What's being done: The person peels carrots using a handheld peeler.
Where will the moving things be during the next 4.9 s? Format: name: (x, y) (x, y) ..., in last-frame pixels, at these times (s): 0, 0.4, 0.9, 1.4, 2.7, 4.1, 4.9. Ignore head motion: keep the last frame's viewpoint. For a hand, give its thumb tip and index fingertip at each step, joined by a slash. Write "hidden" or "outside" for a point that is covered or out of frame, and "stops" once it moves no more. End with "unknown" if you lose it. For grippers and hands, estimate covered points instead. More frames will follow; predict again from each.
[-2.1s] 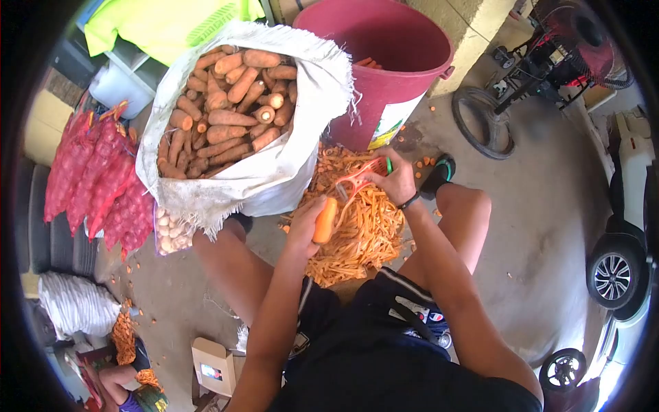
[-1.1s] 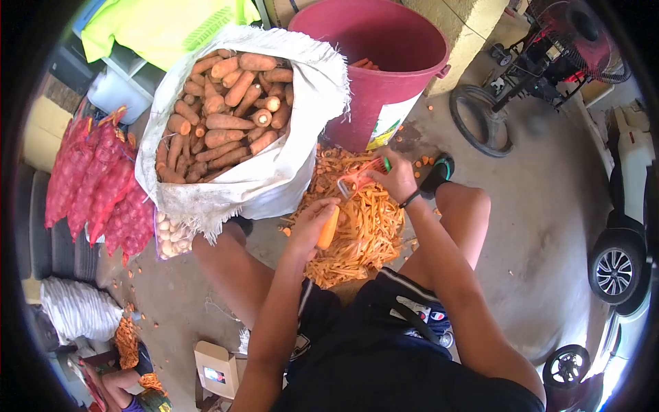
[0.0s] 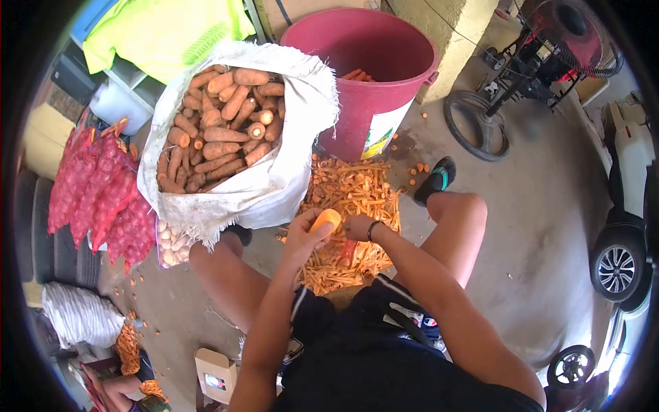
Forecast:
orange plastic peeler: (348, 251) (346, 242) (349, 197) (350, 195) (309, 196) (259, 210) (264, 210)
green-handled knife: (343, 228) (350, 218) (380, 187) (386, 188) (368, 221) (330, 216) (332, 222)
short carrot: (324, 222) (318, 21) hidden hidden hidden hidden hidden
left hand: (331, 227)/(330, 225) (291, 101)/(307, 96) (321, 205)/(328, 208) (326, 207)/(331, 206) (324, 188)/(330, 194) (221, 205)/(271, 201) (226, 203)/(275, 204)
right hand: (348, 238)/(351, 233) (346, 228)/(348, 220) (359, 187)/(365, 174) (362, 181)/(371, 175) (351, 212)/(351, 215) (319, 218)/(325, 226) (318, 225)/(326, 233)

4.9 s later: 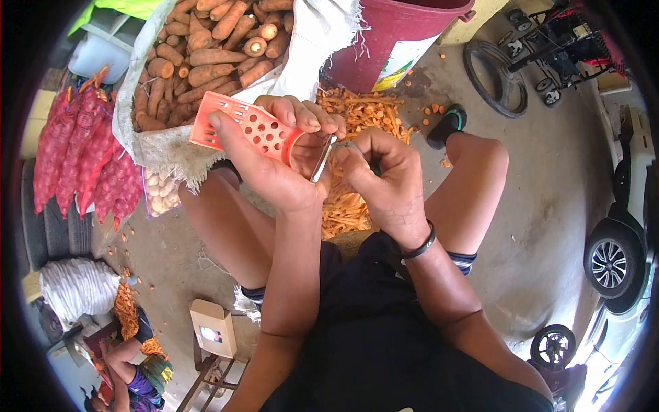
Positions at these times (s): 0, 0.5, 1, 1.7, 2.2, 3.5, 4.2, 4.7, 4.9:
orange plastic peeler: (264, 135) (266, 133) (267, 133) (267, 134) (264, 137) (259, 129) (264, 127) (263, 122) (300, 117)
green-handled knife: (360, 154) (361, 157) (366, 167) (370, 177) (352, 196) (350, 147) (357, 183) (398, 187) (419, 140)
left hand: (206, 127)/(282, 125) (209, 122)/(287, 120) (213, 119)/(292, 125) (212, 118)/(289, 129) (205, 123)/(284, 128) (205, 122)/(282, 115) (210, 118)/(286, 115) (227, 114)/(281, 109) (314, 113)/(320, 118)
right hand: (340, 158)/(351, 169) (342, 159)/(352, 172) (341, 168)/(351, 179) (334, 174)/(346, 177) (326, 187)/(333, 191) (343, 156)/(353, 157) (325, 181)/(336, 178) (403, 121)/(394, 130) (417, 120)/(402, 122)

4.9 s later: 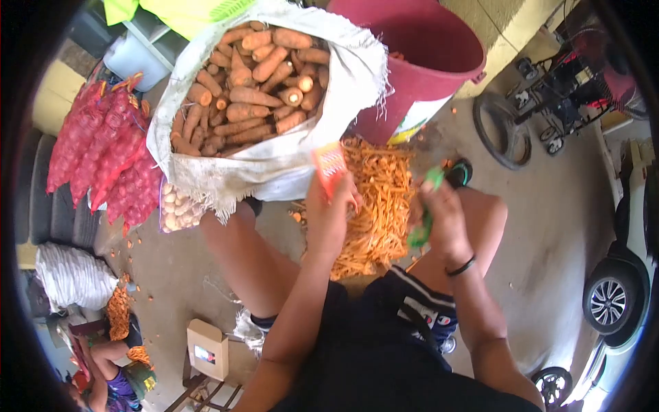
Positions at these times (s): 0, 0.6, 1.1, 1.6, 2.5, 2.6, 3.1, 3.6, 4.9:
orange plastic peeler: (333, 173) (370, 202) (379, 231) (369, 204) (361, 209) (359, 208) (362, 206) (361, 208) (377, 175)
green-handled knife: (427, 201) (397, 179) (389, 199) (386, 172) (384, 189) (383, 189) (384, 194) (383, 194) (409, 164)
long tapered carrot: (254, 97) (254, 97) (254, 99) (325, 169) (338, 200) (341, 200) (340, 209) (341, 211) (340, 217)
left hand: (345, 172)/(348, 176) (353, 176)/(339, 160) (263, 109)/(263, 94) (328, 163)/(329, 155) (336, 183)/(342, 174) (339, 187)/(347, 178) (338, 189)/(348, 181) (340, 191)/(348, 182) (343, 199)/(350, 189)
right hand: (427, 184)/(415, 184) (390, 195)/(383, 188) (380, 209)/(386, 202) (380, 178)/(381, 169) (361, 211)/(370, 189) (360, 209)/(368, 185) (367, 201)/(375, 178) (363, 209)/(369, 184) (382, 178)/(394, 159)

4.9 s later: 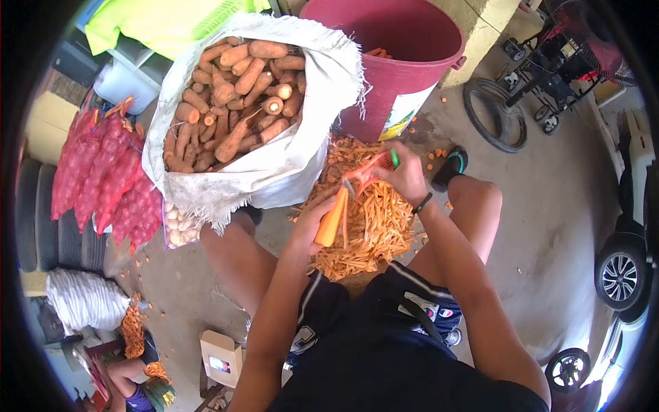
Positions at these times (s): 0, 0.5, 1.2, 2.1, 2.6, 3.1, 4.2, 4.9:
orange plastic peeler: (364, 172) (367, 170) (356, 190) (369, 171) (372, 168) (358, 192) (342, 223) (365, 248)
green-handled knife: (394, 158) (398, 155) (380, 174) (396, 158) (402, 153) (384, 176) (358, 202) (359, 228)
long tapered carrot: (332, 217) (332, 215) (332, 217) (334, 218) (332, 216) (332, 212) (337, 197) (360, 139)
left hand: (332, 199)/(339, 189) (331, 195)/(341, 186) (332, 195)/(341, 187) (332, 194)/(342, 193) (330, 194)/(343, 193) (330, 188)/(342, 186) (346, 201)/(340, 195) (350, 134)/(348, 131)
right hand: (368, 175)/(379, 155) (373, 170)/(385, 149) (359, 188)/(369, 165) (372, 172)/(385, 147) (374, 169)/(389, 150) (361, 192)/(372, 168) (355, 206)/(358, 201) (363, 235)/(368, 232)

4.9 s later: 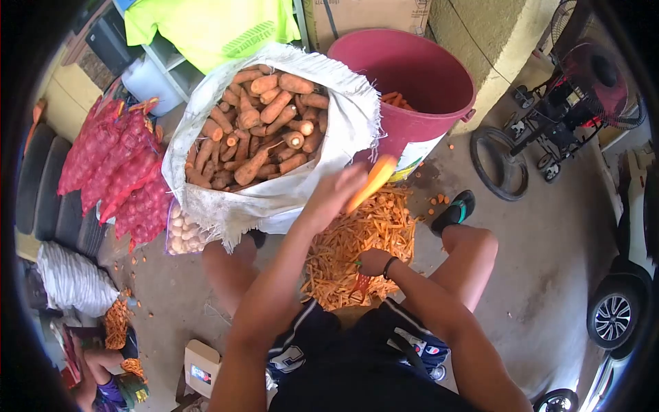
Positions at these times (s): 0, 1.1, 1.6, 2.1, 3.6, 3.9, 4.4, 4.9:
orange plastic peeler: (361, 283) (356, 251) (347, 257) (357, 242) (350, 247) (368, 221) (347, 251) (344, 251)
green-handled knife: (358, 264) (372, 230) (363, 235) (378, 223) (374, 235) (400, 209) (372, 239) (371, 237)
thick blunt carrot: (292, 140) (331, 232) (342, 232) (325, 238) (336, 246) stops
left hand: (363, 178)/(361, 174) (333, 221)/(336, 214) (352, 232)/(345, 230) (318, 222)/(328, 219) (333, 227)/(343, 228) stops
right hand: (361, 271)/(366, 268) (365, 236)/(370, 230) (356, 235)/(360, 231) (359, 245)/(367, 219) (358, 240)/(368, 216) (375, 219)/(387, 200) (356, 244)/(365, 222) (352, 247)/(363, 224)

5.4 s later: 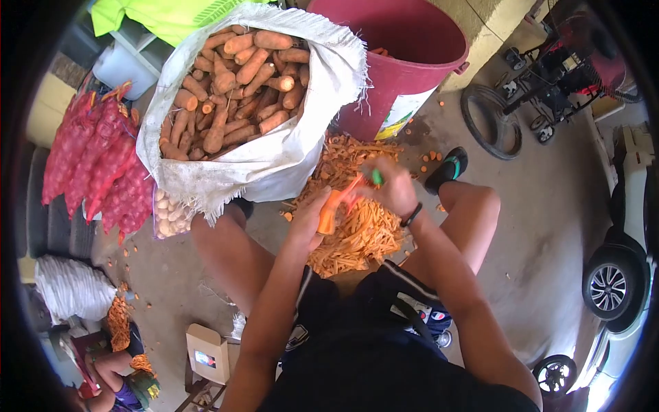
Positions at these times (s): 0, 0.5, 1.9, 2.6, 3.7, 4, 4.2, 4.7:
orange plastic peeler: (348, 193) (363, 167) (355, 189) (373, 162) (358, 226) (363, 249) stops
green-handled knife: (376, 177) (396, 158) (382, 176) (400, 153) (360, 199) (358, 224) stops
thick blunt carrot: (328, 212) (327, 211) (327, 209) (333, 215) (338, 206) (341, 184) (380, 33) hidden
left hand: (325, 191)/(335, 193) (320, 190)/(334, 192) (323, 188)/(333, 190) (334, 194)/(344, 193) (344, 202)/(341, 200) (344, 174)/(344, 181) (352, 74)/(366, 74) (271, 110)/(273, 107)
right hand: (355, 190)/(366, 166) (371, 166)/(388, 146) (357, 188)/(369, 166) (380, 163)/(389, 146) (361, 208)/(367, 207) (355, 231)/(367, 229) (358, 229)/(366, 227) (355, 230)/(358, 222)

